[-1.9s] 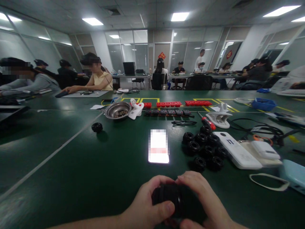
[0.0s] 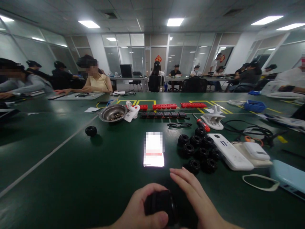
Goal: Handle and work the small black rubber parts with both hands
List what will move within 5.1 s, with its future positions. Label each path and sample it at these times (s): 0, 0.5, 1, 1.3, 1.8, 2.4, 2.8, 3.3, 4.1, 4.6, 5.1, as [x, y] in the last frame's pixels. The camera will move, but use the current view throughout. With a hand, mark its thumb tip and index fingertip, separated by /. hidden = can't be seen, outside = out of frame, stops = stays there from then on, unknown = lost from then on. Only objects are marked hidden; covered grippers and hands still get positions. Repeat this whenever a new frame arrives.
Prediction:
right hand: outside/[169, 181] outside/[169, 188] outside/[168, 186] outside/[165, 196] [176, 223]/[168, 197] [174, 219]/[165, 191] [174, 226]/[166, 189] [175, 228]/[167, 196] [174, 227]/[168, 186] outside/[167, 187] [174, 228]/[167, 190]

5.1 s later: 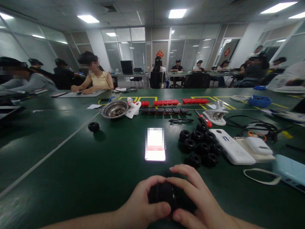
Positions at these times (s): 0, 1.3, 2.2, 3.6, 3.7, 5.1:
left hand: [170, 208]/[172, 188] [168, 201]/[170, 187] [165, 198]/[171, 187] [167, 203]/[171, 189] [166, 199]/[171, 189] [170, 204]/[171, 186]
right hand: [174, 215]/[168, 181] [176, 216]/[170, 178] [177, 210]/[168, 180] [175, 215]/[170, 186] [177, 213]/[169, 188] [176, 220]/[171, 181]

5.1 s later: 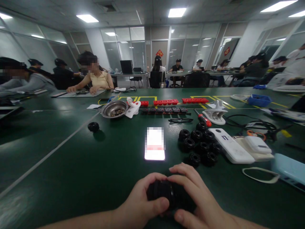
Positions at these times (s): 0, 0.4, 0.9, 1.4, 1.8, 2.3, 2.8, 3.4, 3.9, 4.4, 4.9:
left hand: [169, 202]/[170, 185] [167, 199]/[170, 187] [166, 194]/[169, 185] [165, 194]/[169, 186] [167, 198]/[171, 185] stops
right hand: [174, 218]/[170, 180] [175, 214]/[170, 181] [175, 211]/[168, 183] [176, 208]/[166, 183] [174, 212]/[168, 183] [172, 211]/[168, 180] [173, 215]/[170, 180] [173, 213]/[168, 181] [173, 216]/[170, 179] stops

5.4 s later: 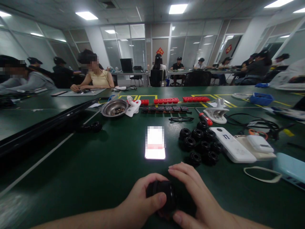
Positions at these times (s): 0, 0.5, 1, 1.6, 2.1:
black cylindrical rubber part: [162, 197] [162, 196] [161, 196] [162, 197] [171, 203]
left hand: [166, 196]/[169, 186] [165, 192]/[168, 184] [166, 195]/[170, 185] [166, 196]/[170, 186] [172, 225]/[174, 180]
right hand: [174, 214]/[169, 176] [175, 212]/[168, 175] [176, 208]/[168, 180] [175, 211]/[168, 182] [178, 220]/[167, 190]

